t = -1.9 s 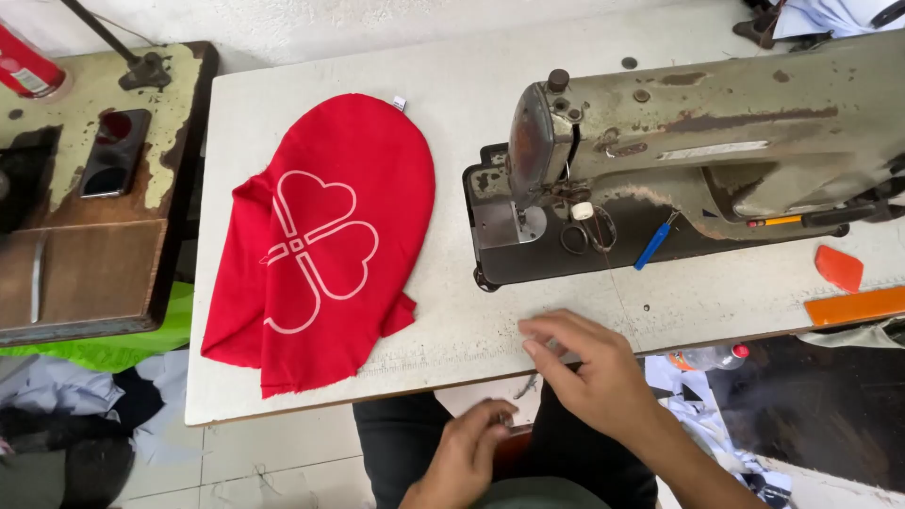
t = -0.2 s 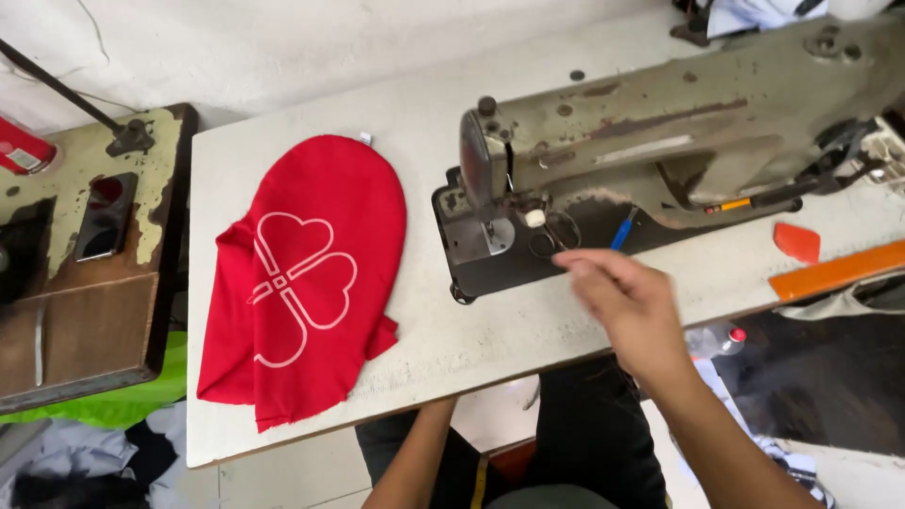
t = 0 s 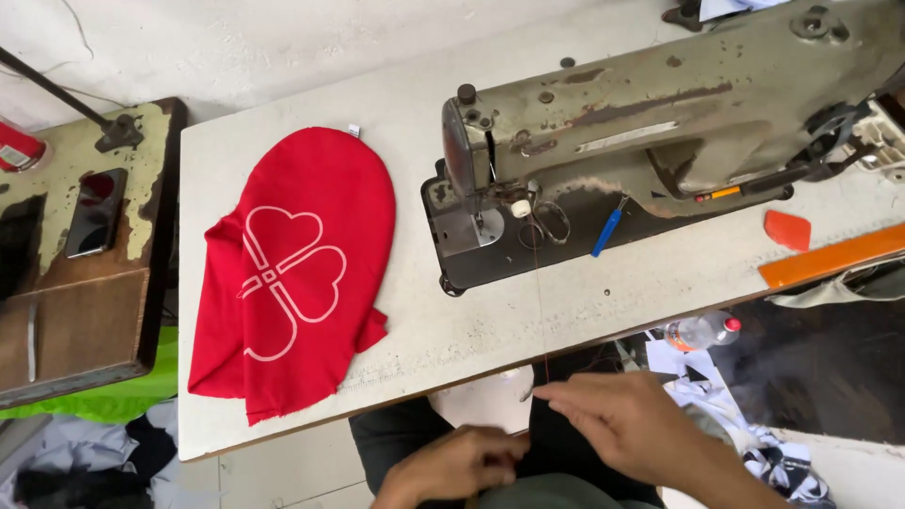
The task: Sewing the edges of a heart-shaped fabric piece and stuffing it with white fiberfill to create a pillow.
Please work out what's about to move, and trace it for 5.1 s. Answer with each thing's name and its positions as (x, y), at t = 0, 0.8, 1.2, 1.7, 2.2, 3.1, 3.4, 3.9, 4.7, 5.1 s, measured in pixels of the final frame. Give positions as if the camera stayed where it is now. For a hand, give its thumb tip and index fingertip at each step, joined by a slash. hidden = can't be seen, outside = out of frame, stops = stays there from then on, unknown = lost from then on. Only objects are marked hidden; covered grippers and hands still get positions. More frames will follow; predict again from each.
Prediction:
metal scissors: (542, 222) (542, 222) (542, 222) (544, 197) (551, 391) (541, 330) (519, 321) (580, 241) stops
blue seam ripper: (607, 230) (607, 230) (622, 232) (679, 226) stops
thin red sewing thread: (540, 311) (507, 299) (500, 295) (492, 292) (485, 288) hidden hidden hidden hidden hidden
left hand: (514, 456)/(522, 448) (492, 289)/(496, 291) (483, 278)/(486, 277) (476, 272)/(473, 275) (473, 276)/(471, 283) (471, 242)/(475, 245) (472, 246)/(476, 252) (458, 217)/(460, 235) (451, 216)/(457, 223) (452, 217)/(453, 231)
right hand: (564, 391)/(540, 378) (699, 416)/(675, 414) (620, 258)/(613, 235) (538, 230)/(539, 201) (596, 409)/(540, 396) (566, 347)/(551, 319) (528, 344)/(528, 310) (577, 261)/(590, 226) (492, 217)/(481, 218) (486, 216)/(477, 216)

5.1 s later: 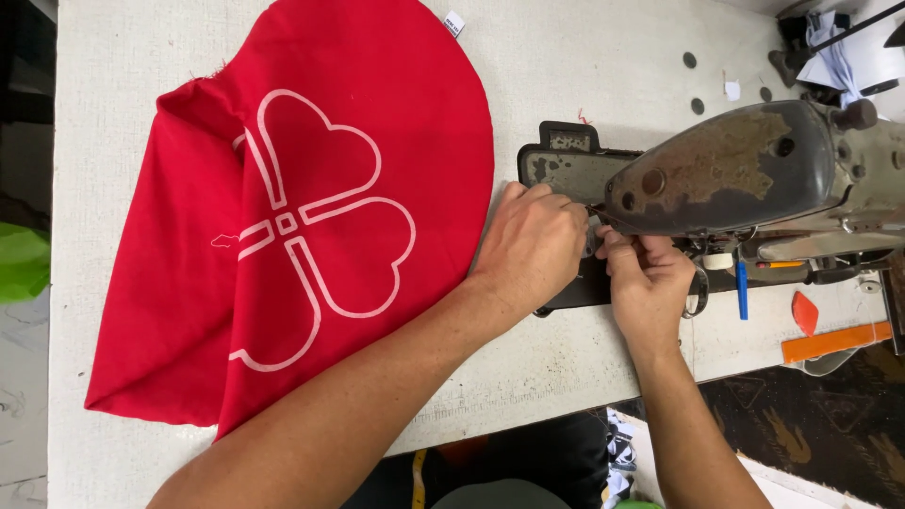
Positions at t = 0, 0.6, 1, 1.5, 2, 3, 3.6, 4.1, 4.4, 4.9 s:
left hand: (579, 224)/(568, 240) (581, 222)/(575, 229) (580, 223)/(576, 225) (581, 225)/(575, 231) (582, 224)/(573, 231) (584, 230)/(577, 233) (595, 234)/(593, 232) (593, 232)/(591, 230) (589, 232)/(585, 231) (588, 230)/(579, 236)
right hand: (613, 234)/(601, 230) (613, 236)/(601, 229) (612, 236)/(600, 231) (611, 233)/(601, 228) (614, 237)/(602, 231) (617, 245)/(610, 240) (656, 282)/(648, 266) (627, 242)/(615, 234) (622, 242)/(610, 236) (619, 242)/(608, 248)

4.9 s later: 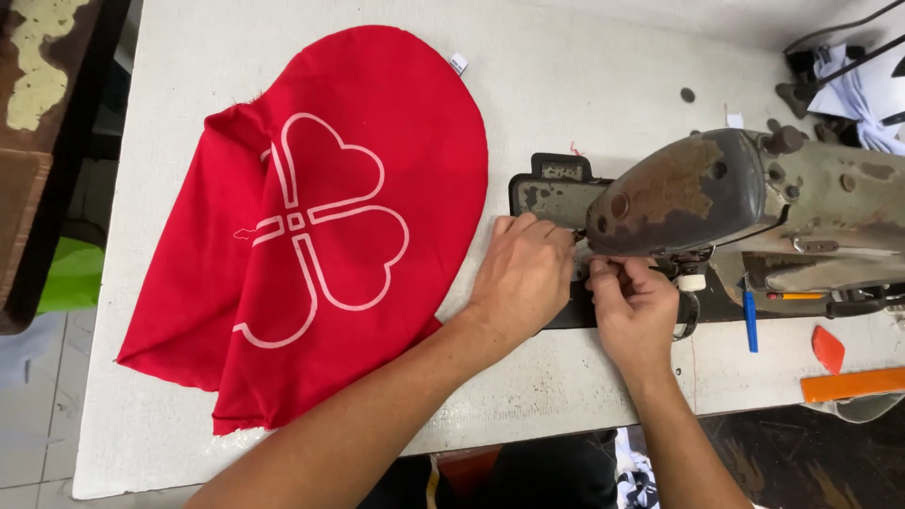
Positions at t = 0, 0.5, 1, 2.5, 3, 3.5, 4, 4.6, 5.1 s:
right hand: (603, 261)/(593, 266) (596, 257)/(590, 262) (598, 257)/(590, 262) (595, 256)/(587, 265) (584, 253)/(579, 259) (602, 256)/(594, 264) (603, 256)/(594, 259) (589, 253)/(584, 264) (598, 254)/(595, 276)

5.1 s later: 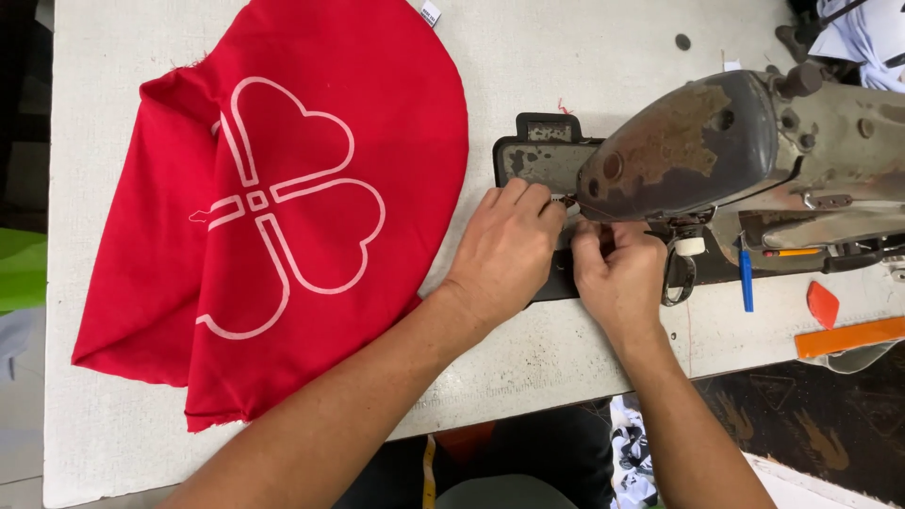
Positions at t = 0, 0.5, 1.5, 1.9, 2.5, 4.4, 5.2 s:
left hand: (549, 220)/(552, 220) (554, 224)/(548, 236) (551, 223)/(543, 232) (553, 223)/(543, 234) (556, 225)/(544, 234) (541, 230)/(539, 240) (549, 226)/(545, 231)
right hand: (590, 223)/(587, 247) (579, 224)/(574, 232) (591, 226)/(585, 244) (582, 225)/(577, 237) (579, 225)/(575, 238) outside (597, 228)/(586, 228)

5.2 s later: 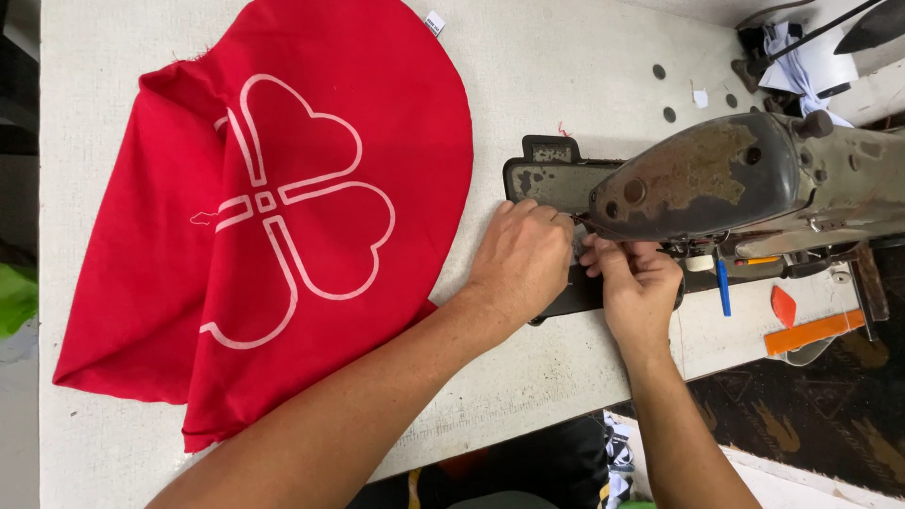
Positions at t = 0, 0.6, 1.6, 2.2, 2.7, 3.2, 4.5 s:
metal scissors: (677, 287) (677, 287) (677, 287) (677, 287) (677, 287) (677, 287) (712, 307)
left hand: (562, 241)/(557, 246) (565, 241)/(557, 249) (561, 235)/(554, 248) (565, 237)/(557, 246) (579, 241)/(580, 239) (566, 274)/(570, 278) (603, 282)/(586, 286)
right hand: (605, 242)/(594, 242) (590, 241)/(584, 240) (590, 238)/(587, 245) (584, 238)/(580, 248) (595, 245)/(589, 251) (607, 248)/(597, 247) (690, 236)/(684, 248)

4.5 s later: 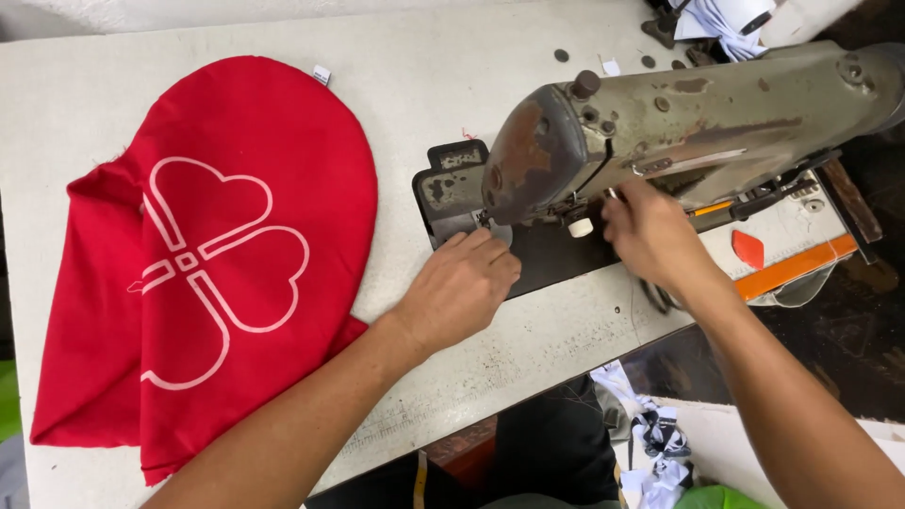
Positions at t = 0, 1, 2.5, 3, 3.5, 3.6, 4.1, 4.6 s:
metal scissors: (643, 269) (615, 297) (621, 254) (643, 247) (671, 423) (643, 445) (601, 419) (640, 283)
thin red sewing thread: hidden hidden hidden hidden (581, 326) (543, 307) (532, 308) hidden
left hand: (513, 267)/(503, 275) (500, 252)/(494, 265) (510, 260)/(513, 259) (549, 305)/(547, 308) (568, 339)/(571, 343) (573, 339)/(572, 343) (569, 344)/(572, 348) (473, 276)/(476, 290)
right hand: (606, 205)/(608, 217) (534, 262)/(546, 262) (522, 263)/(519, 269) (665, 285)/(660, 260) (700, 451)/(662, 481) (670, 480)/(642, 507) (599, 459)/(612, 489) (652, 331)/(656, 336)

